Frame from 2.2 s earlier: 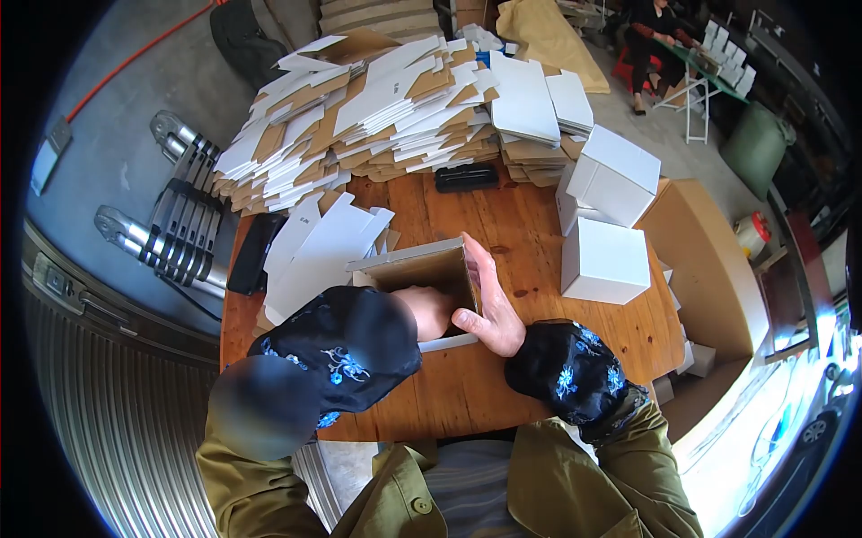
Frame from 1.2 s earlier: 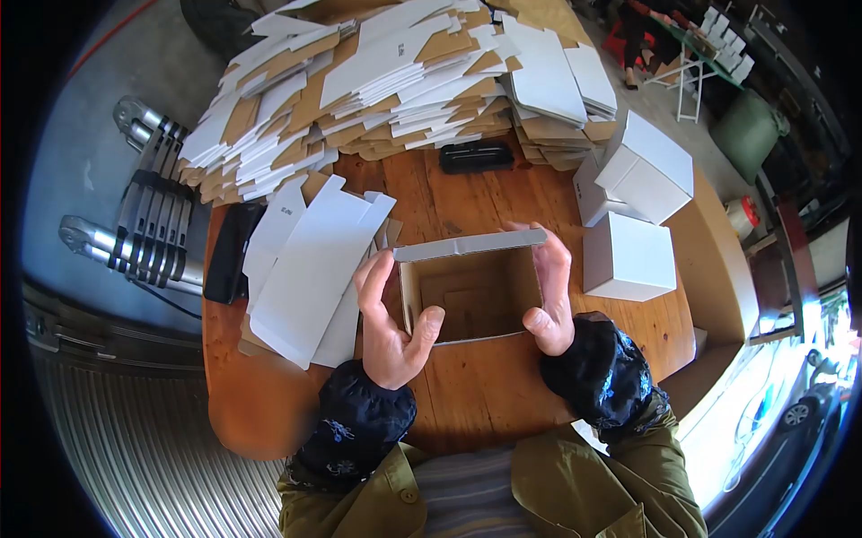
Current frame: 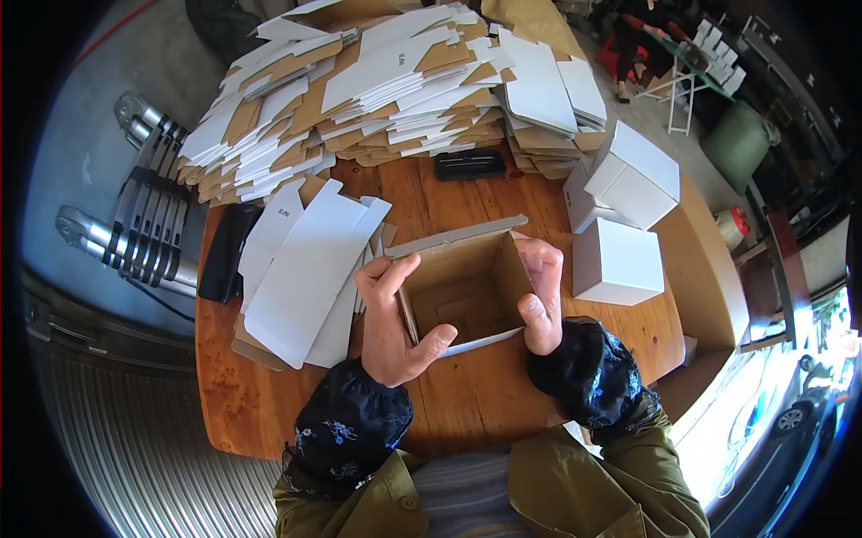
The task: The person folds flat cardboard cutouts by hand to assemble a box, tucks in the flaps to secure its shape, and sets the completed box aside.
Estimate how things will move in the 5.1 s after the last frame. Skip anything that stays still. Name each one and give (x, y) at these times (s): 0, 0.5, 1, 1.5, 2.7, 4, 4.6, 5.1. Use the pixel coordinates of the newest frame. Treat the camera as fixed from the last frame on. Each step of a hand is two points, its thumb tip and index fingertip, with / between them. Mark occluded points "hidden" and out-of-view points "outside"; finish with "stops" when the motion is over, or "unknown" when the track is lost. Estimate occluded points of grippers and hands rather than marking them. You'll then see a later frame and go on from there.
white cardboard box: (459, 286) (454, 294) (441, 295) (440, 296) (441, 298) (451, 301) (468, 315) (468, 325)
left hand: (456, 337)/(405, 256) (431, 324)/(416, 257) (427, 304)/(434, 252) (440, 302)/(432, 261) (450, 312)/(435, 285) (413, 308)/(400, 302) (454, 370)/(432, 295) (456, 383)/(453, 316)
right hand: (522, 305)/(517, 239) (488, 327)/(486, 264) (466, 332)/(462, 285) (471, 325)/(461, 270) (472, 335)/(458, 268) (488, 295)/(503, 265) (483, 333)/(485, 269) (499, 360)/(480, 305)

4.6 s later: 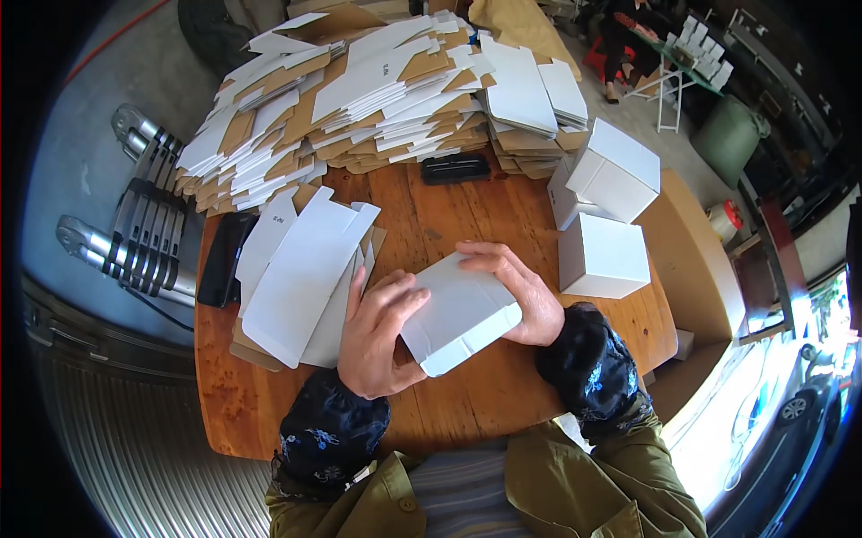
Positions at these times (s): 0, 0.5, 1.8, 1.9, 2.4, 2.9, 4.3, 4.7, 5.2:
white cardboard box: (454, 309) (454, 319) (457, 324) (458, 326) (450, 332) (448, 325) stops
left hand: (442, 363)/(418, 291) (446, 377)/(439, 310) (437, 356)/(435, 302) (438, 359)/(436, 305) (443, 363)/(417, 270) (441, 362)/(441, 307) (419, 358)/(448, 326) stops
right hand: (469, 326)/(468, 264) (487, 353)/(465, 299) (473, 357)/(472, 306) (473, 360)/(471, 308) (478, 347)/(454, 288) (472, 339)/(454, 290) (478, 338)/(453, 316) (485, 335)/(455, 321) (488, 333)/(454, 320)

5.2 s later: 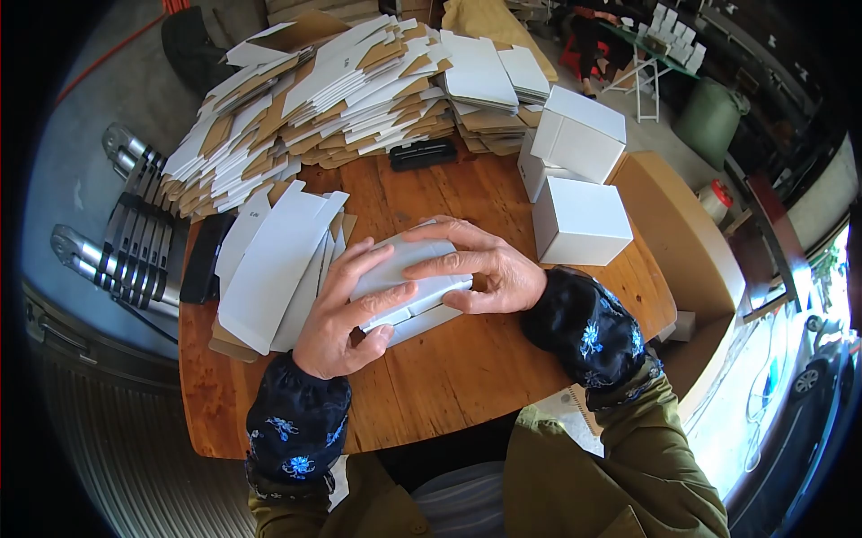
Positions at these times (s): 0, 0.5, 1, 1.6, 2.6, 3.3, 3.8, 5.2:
left hand: (382, 328)/(410, 292) (385, 329)/(413, 294) (393, 320)/(412, 291) (392, 318)/(414, 290) (400, 332)/(420, 301) (405, 355)/(338, 251) (406, 329)/(387, 270) (410, 320)/(368, 283)
right hand: (457, 297)/(416, 282) (460, 299)/(415, 283) (446, 303)/(414, 282) (445, 300)/(414, 281) (447, 319)/(416, 286) (446, 333)/(425, 228) (434, 319)/(414, 257) (432, 321)/(432, 259)

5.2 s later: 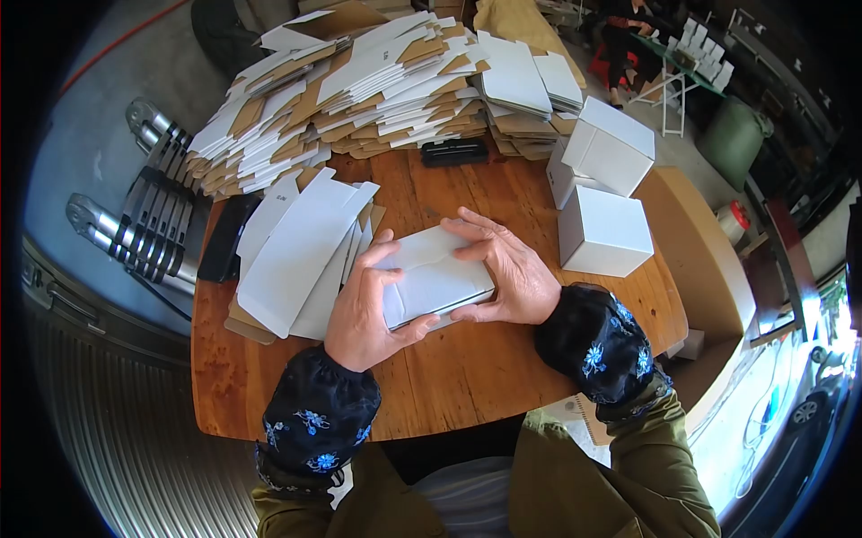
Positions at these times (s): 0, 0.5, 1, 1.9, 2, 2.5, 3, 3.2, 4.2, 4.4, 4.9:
white cardboard box: (431, 277) (431, 278) (431, 275) (423, 283) (427, 260) (446, 232) (444, 249) (449, 256) (440, 236) stops
left hand: (435, 315)/(398, 276) (435, 330)/(398, 261) (434, 323)/(404, 270) (391, 309)/(353, 256) (401, 309)/(346, 248) (481, 294)/(401, 213) (436, 282)/(383, 215) (443, 295)/(406, 223) (415, 260)/(393, 222) (414, 257)/(397, 223) (403, 262)/(394, 230)
right hand: (456, 317)/(462, 257) (459, 323)/(458, 224) (460, 322)/(444, 254) (464, 321)/(454, 247) (461, 303)/(466, 229) (471, 277)/(482, 210) (481, 263)/(482, 210) (468, 281)/(479, 236) (489, 255)/(488, 207) (491, 252)/(480, 204) (490, 265)/(487, 198)

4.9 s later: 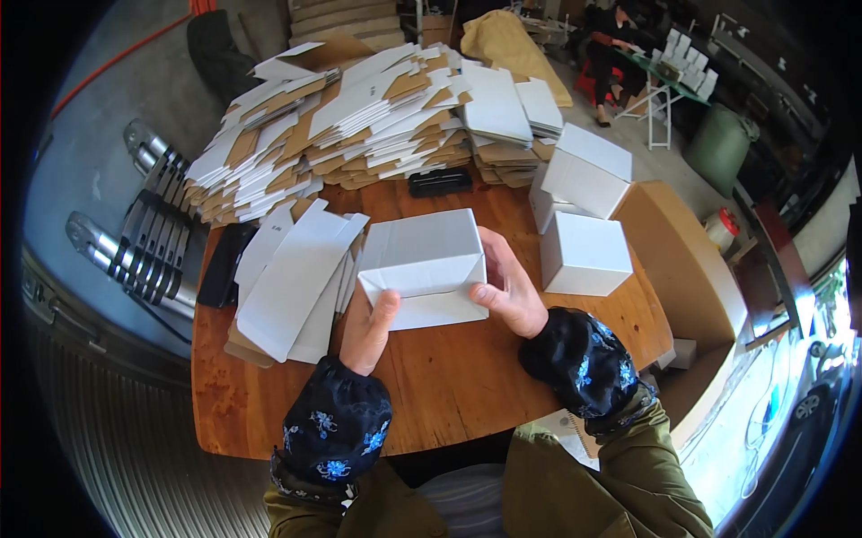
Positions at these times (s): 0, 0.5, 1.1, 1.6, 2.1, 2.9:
white cardboard box: (424, 268) (682, 204) hidden hidden hidden hidden
flat white cardboard cutout: (294, 276) (294, 276) (294, 276) (294, 271) (289, 266) (332, 266)
left hand: (391, 292)/(383, 260) (404, 291)/(400, 255) (421, 303)/(416, 267) (337, 290)/(293, 265) (297, 288)/(259, 276) (274, 264)/(257, 257)
right hand: (469, 294)/(468, 229) (650, 256)/(723, 237) (661, 349)/(690, 330) (724, 260)/(726, 251) (411, 299)/(400, 274) (410, 294)/(403, 278)

